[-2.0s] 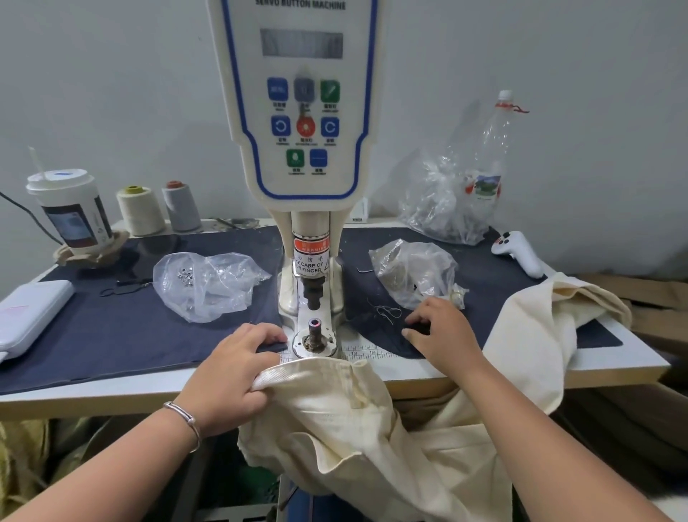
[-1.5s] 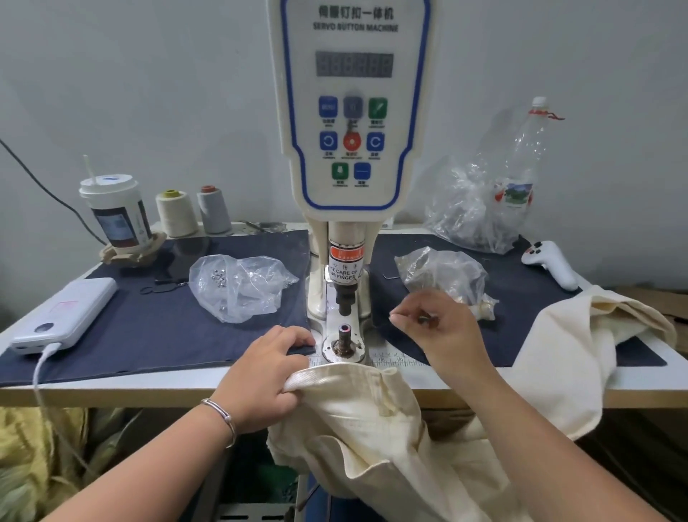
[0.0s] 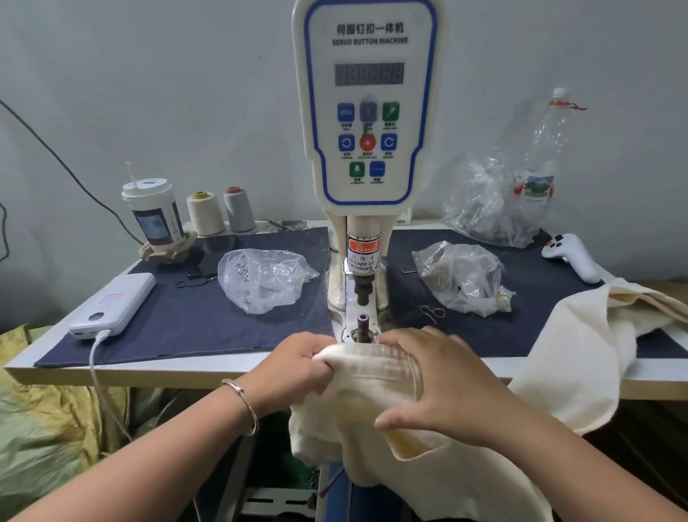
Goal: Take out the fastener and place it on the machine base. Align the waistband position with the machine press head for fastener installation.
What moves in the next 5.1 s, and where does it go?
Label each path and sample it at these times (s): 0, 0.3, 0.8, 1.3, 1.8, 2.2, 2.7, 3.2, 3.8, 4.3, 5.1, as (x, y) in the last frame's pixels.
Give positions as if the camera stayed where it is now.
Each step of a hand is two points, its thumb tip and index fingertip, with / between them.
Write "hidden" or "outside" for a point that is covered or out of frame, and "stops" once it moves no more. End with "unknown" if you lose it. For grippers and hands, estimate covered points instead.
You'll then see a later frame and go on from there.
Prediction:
cream pants: (430, 463) (426, 454) (446, 466) (446, 441) (407, 403) (405, 401) (398, 393) stops
left hand: (321, 381)/(325, 379) (336, 372)/(356, 368) (355, 426)/(362, 415) (348, 414)/(368, 391) (333, 306)/(334, 319) (349, 299)/(332, 320) (343, 317)/(339, 325) (336, 306)/(325, 322) (337, 314)/(336, 324) (336, 314)/(333, 327) (336, 310)/(328, 326)
right hand: (369, 426)/(369, 339) (431, 388)/(424, 377) (405, 413)/(406, 374) (457, 370)/(432, 353) (397, 296)/(398, 310) (407, 283)/(428, 308) (402, 285)/(428, 303) (405, 286)/(421, 299) (419, 287)/(428, 294) stops

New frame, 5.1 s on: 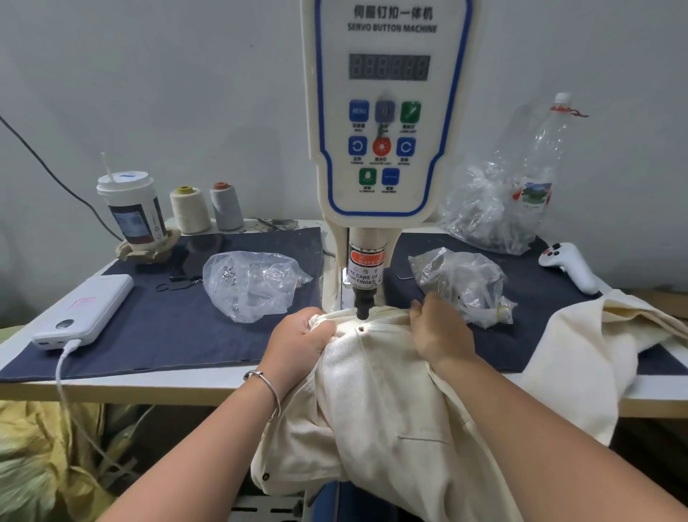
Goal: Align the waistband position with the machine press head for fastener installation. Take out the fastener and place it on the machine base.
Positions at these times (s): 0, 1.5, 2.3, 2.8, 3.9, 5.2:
cream pants: (392, 414) (441, 481) (434, 465) (420, 457) (415, 463) (425, 472)
left hand: (332, 321)/(323, 338) (378, 437)/(399, 387) (315, 416)/(320, 393) (296, 390)/(297, 382) (289, 400)/(299, 397) (286, 389)/(299, 377)
right hand: (418, 295)/(424, 306) (375, 343)/(374, 352) (495, 306)/(485, 302) (456, 298)/(457, 301) (462, 294)/(467, 307) (444, 348)/(439, 342)

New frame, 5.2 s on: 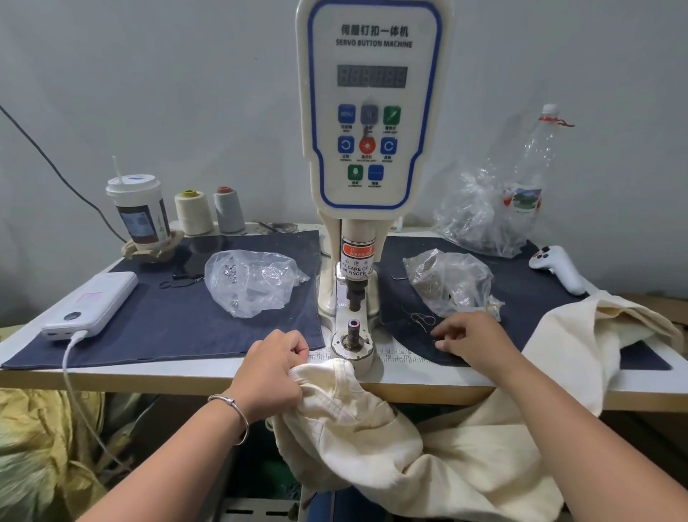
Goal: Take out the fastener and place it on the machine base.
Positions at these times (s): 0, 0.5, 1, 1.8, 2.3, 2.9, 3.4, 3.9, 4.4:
cream pants: (414, 457) (417, 463) (403, 460) (393, 460) (393, 462) (358, 462) (301, 430) (296, 432) (295, 431)
small metal fastener cap: (433, 338) (433, 340) (408, 330) (358, 311) (357, 311) hidden hidden hidden hidden
left hand: (283, 378)/(295, 367) (287, 382)/(300, 366) (283, 380)/(296, 368) (284, 380)/(296, 370) (285, 381)/(297, 370) (299, 374)/(310, 370) (305, 370)/(283, 365) stops
right hand: (435, 343)/(430, 337) (434, 337)/(433, 343) (447, 337)/(442, 344) (356, 311)/(373, 317) (365, 311)/(366, 309) (273, 311)/(272, 317) (249, 280)/(246, 269) (253, 279)/(252, 268) (252, 276)/(254, 261)

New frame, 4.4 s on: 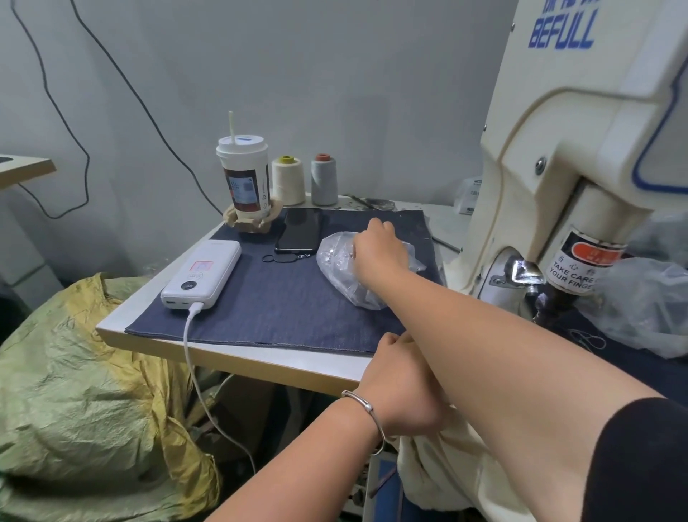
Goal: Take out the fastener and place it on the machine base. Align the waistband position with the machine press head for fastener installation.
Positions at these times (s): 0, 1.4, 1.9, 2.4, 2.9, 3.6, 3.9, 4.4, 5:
cream pants: (451, 468) (579, 521) (572, 521) outside outside (638, 521) (596, 486) (566, 459) (565, 462)
small silver fastener back: hidden (548, 334) (539, 338) (550, 349) (550, 349) hidden hidden hidden hidden
left hand: (447, 386)/(434, 385) (445, 405)/(446, 393) (432, 394)/(442, 383) (463, 423)/(477, 429) (579, 488)/(592, 463) (576, 403)/(559, 421) (521, 330)/(530, 360) (486, 295)/(453, 331) (479, 302)/(445, 336)
right hand: (364, 259)/(365, 242) (537, 336)/(545, 336) (527, 336)/(546, 335) (594, 401)/(595, 373) outside/(683, 516) (566, 326)/(562, 364) (548, 289)/(581, 332) (537, 280)/(544, 318) (535, 291)/(558, 324)

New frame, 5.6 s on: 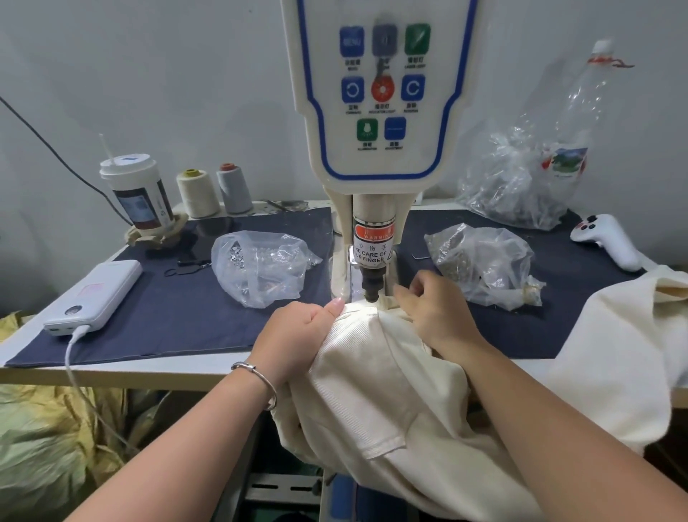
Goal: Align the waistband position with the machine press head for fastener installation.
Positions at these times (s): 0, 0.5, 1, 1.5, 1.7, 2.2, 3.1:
cream pants: (403, 414) (400, 412) (403, 412) (400, 410) (402, 409) (403, 411) (591, 509)
left hand: (340, 298)/(303, 330) (340, 294)/(307, 326) (342, 297)/(308, 334) (339, 301)/(310, 332) (335, 302)/(311, 330) (333, 301)/(309, 326) (442, 464)/(421, 399)
right hand: (398, 284)/(415, 300) (403, 286)/(412, 298) (403, 288)/(413, 299) (404, 288)/(415, 299) (405, 288)/(414, 300) (404, 287)/(413, 300) (593, 321)/(527, 315)

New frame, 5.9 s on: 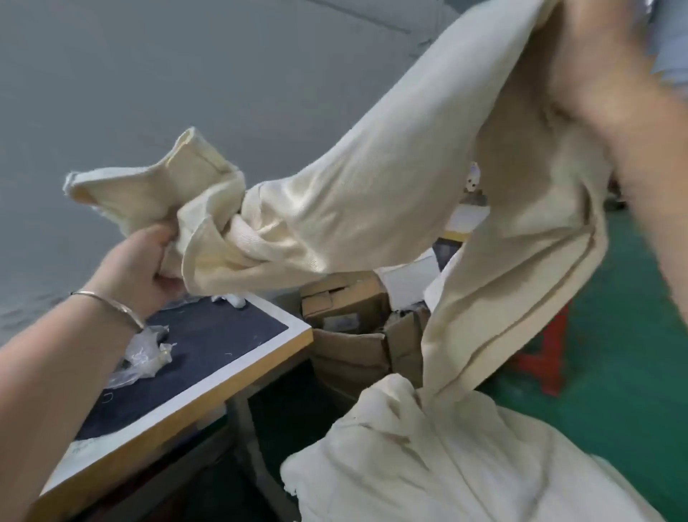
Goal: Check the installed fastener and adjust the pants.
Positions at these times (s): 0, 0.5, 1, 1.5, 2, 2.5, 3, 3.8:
cream pants: (398, 199) (578, 438) (559, 515) (491, 518) (471, 488) (450, 511) (450, 511) hidden
left hand: (195, 227)/(192, 233) (334, 316)/(343, 321) (313, 366)/(312, 381) (364, 394)/(357, 394) (396, 376)/(375, 351) (393, 432)/(399, 426) outside unknown

